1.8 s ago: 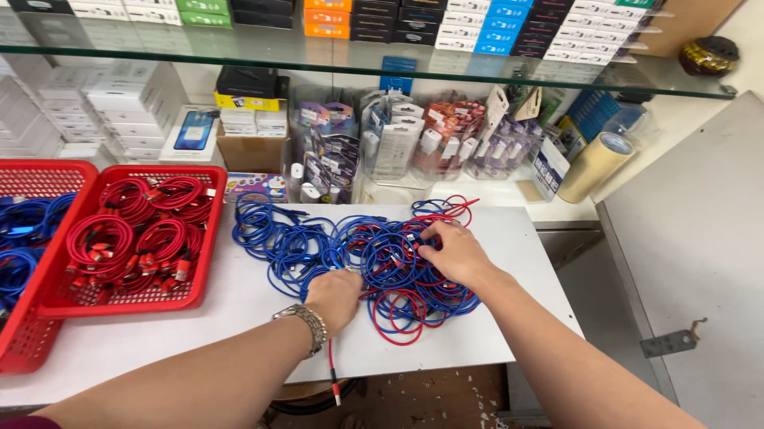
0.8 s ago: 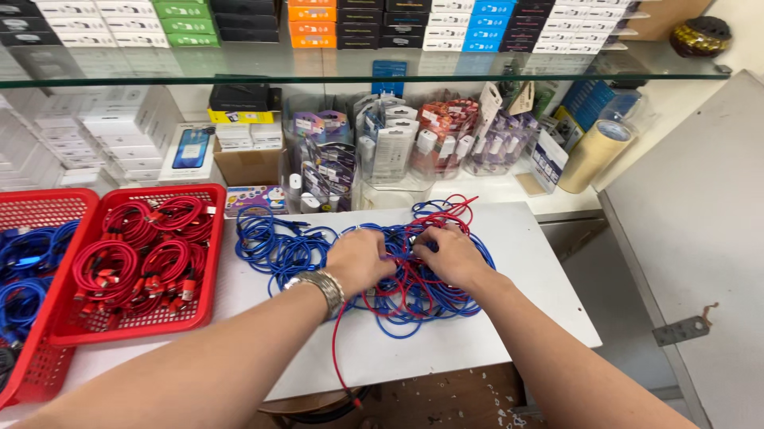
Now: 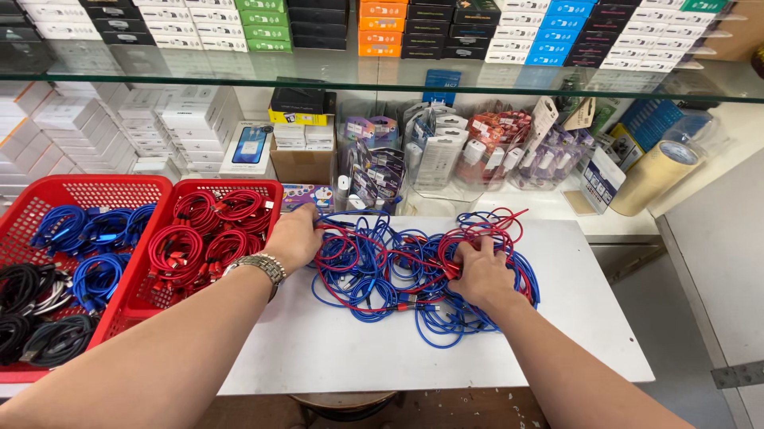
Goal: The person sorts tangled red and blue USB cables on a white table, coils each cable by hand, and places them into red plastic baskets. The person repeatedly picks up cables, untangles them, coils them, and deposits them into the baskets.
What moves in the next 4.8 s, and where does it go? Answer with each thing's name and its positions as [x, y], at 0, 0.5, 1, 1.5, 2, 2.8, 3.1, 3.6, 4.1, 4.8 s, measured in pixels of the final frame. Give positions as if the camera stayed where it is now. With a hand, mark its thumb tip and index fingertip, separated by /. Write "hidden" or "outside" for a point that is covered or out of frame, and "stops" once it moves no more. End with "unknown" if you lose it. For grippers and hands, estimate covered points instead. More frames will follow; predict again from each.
tangled pile of red and blue cables: [412, 272] [405, 269] [396, 270] [410, 271] [380, 280] [380, 280] [367, 278] [355, 274] [373, 279] [390, 288]
red USB cable: hidden hidden hidden hidden hidden [401, 238] [387, 232] [363, 195] [423, 196] [445, 223]
left hand: [321, 229]/[315, 218] [299, 239]/[299, 218] [318, 242]/[298, 217] [358, 242]/[352, 224] [318, 253]/[341, 234] [311, 244]/[325, 216] [299, 243]/[327, 217] [300, 233]/[306, 224] [362, 237]/[371, 200] [373, 202]/[367, 219]
right hand: [450, 292]/[459, 263] [343, 264]/[353, 234] [456, 250]/[483, 250] [337, 286]/[336, 262] [388, 246]/[384, 222] [416, 233]/[426, 232] [411, 232]/[414, 228] [385, 189]/[396, 195] [435, 183]/[440, 190] [525, 251]/[533, 264]

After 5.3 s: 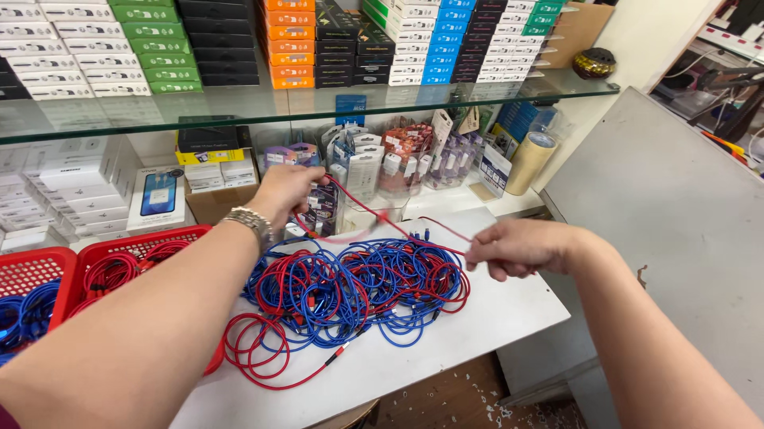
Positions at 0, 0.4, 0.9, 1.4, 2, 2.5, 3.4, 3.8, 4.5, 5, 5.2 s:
red USB cable: [388, 222] [396, 272] [470, 207] [457, 220] [423, 254] [430, 185] [322, 236] [333, 235] [322, 248] [308, 192] [286, 219]
left hand: [322, 168]/[327, 183] [432, 227]/[440, 241] [447, 241]/[438, 268] [433, 209]/[434, 187] [427, 247]/[434, 225] [389, 192]/[379, 156] [295, 212]/[305, 216] [216, 187]/[230, 189] [227, 212]/[248, 231] [263, 221]/[272, 253] [237, 177]/[254, 188]
right hand: [468, 258]/[469, 272] [410, 235]/[392, 256] [465, 192]/[455, 196] [448, 201]/[426, 208] [432, 209]/[424, 206] [409, 166]/[398, 178] [345, 240]/[350, 254] [460, 321]/[481, 321] [376, 265]/[365, 225] [347, 170]/[341, 180] [336, 208]/[335, 219]

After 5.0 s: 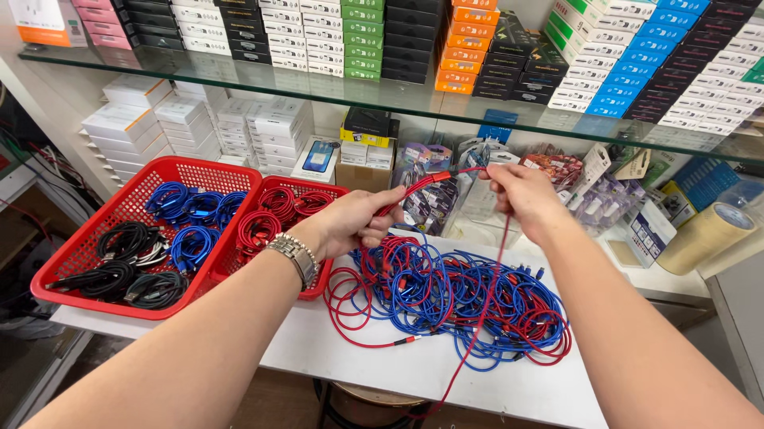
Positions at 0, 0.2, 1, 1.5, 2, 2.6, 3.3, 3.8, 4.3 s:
red USB cable: [442, 178] [416, 194] [396, 212] [453, 198] [415, 197] [438, 165] [441, 180] [425, 203] [428, 174]
left hand: [400, 188]/[398, 216] [394, 146]/[404, 158] [425, 145]/[425, 163] [452, 144]/[462, 158] [414, 169]/[418, 189] [433, 117]/[450, 125] [440, 138]/[455, 146] [447, 180]/[431, 215] [448, 158]/[447, 167]
right hand: [483, 169]/[473, 177] [460, 201]/[455, 211] [409, 231]/[401, 250] [488, 189]/[484, 197] [454, 202]/[423, 211] [417, 240]/[401, 245] [440, 210]/[427, 216] [493, 198]/[485, 207] [425, 219]/[404, 226]

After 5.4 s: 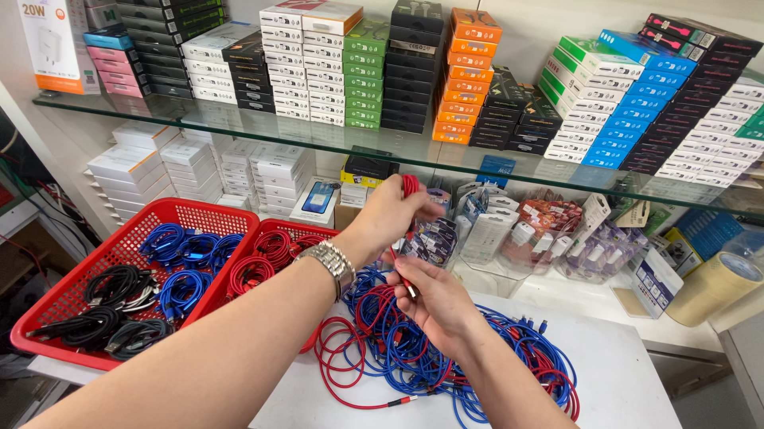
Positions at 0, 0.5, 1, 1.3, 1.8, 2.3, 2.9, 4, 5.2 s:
red USB cable: [406, 209] [396, 244] [409, 255] [428, 266] [404, 271] [388, 259] [292, 267] [290, 277] [290, 277]
blue USB cable: hidden hidden hidden hidden hidden hidden hidden [422, 309] [413, 277]
left hand: [426, 190]/[428, 193] [410, 209]/[416, 235] [422, 214]/[427, 244] [430, 248]/[439, 256] [408, 263]/[414, 265] [395, 257]/[392, 251] [262, 268]/[264, 261] [410, 294]/[407, 297] [395, 232]/[400, 244]
right hand: [401, 260]/[389, 261] [419, 239]/[426, 229] [422, 247]/[426, 237] [440, 249]/[444, 246] [421, 259]/[418, 263] [409, 260]/[411, 259] [329, 267]/[329, 261] [441, 328]/[457, 325] [445, 317]/[440, 325]

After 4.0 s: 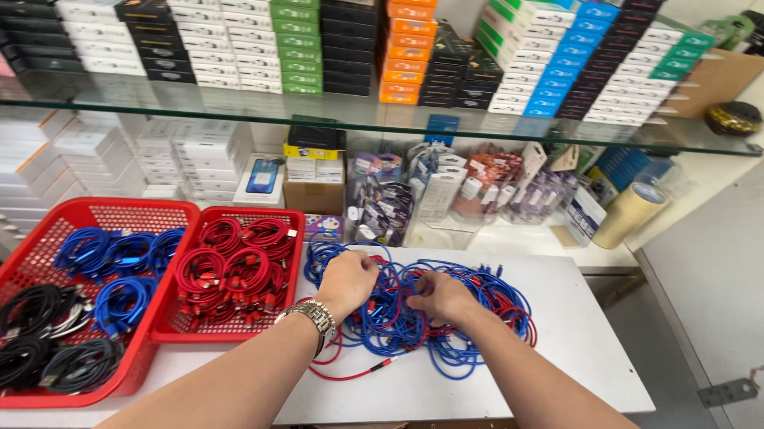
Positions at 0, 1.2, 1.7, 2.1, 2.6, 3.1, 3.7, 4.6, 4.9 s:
blue USB cable: [388, 280] [377, 251] [394, 243] [406, 225] [406, 169] [374, 219] [379, 222] [439, 206] [448, 254]
left hand: [375, 268]/[372, 270] [352, 207]/[359, 219] [366, 235]/[358, 234] [363, 221]/[373, 230] [387, 199]/[395, 216] [324, 188]/[339, 209] [281, 179]/[305, 194] [364, 277]/[349, 277] [377, 218]/[385, 234]
right hand: [409, 295]/[423, 289] [412, 284]/[408, 292] [413, 259]/[418, 253] [429, 251]/[434, 246] [443, 185]/[422, 188] [426, 234]/[422, 250] [464, 246]/[463, 261] [506, 206]/[495, 214] [512, 273]/[512, 267]

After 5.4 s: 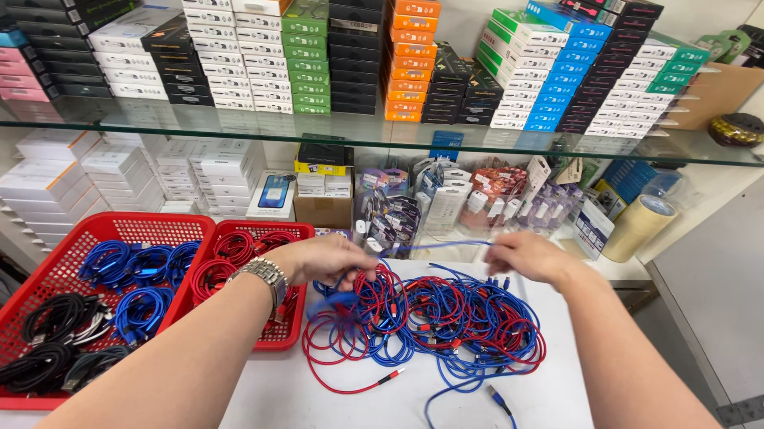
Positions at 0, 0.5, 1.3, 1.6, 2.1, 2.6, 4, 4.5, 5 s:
blue USB cable: [424, 247] [400, 241] [412, 222] [410, 233] [407, 225] [399, 211] [411, 242] [420, 231] [407, 247]
left hand: [377, 257]/[374, 278] [400, 264]/[395, 268] [404, 209]/[410, 236] [407, 181]/[422, 204] [402, 215]/[409, 239] [379, 174]/[394, 178] [419, 234]/[409, 245] [418, 186]/[431, 198] [408, 242]/[401, 254]
right hand: [487, 250]/[483, 263] [421, 227]/[417, 238] [423, 203]/[408, 206] [400, 260]/[387, 264] [424, 243]/[417, 252] [433, 249]/[433, 254] [433, 252]/[428, 268] [450, 248]/[444, 252] [442, 249]/[434, 265]

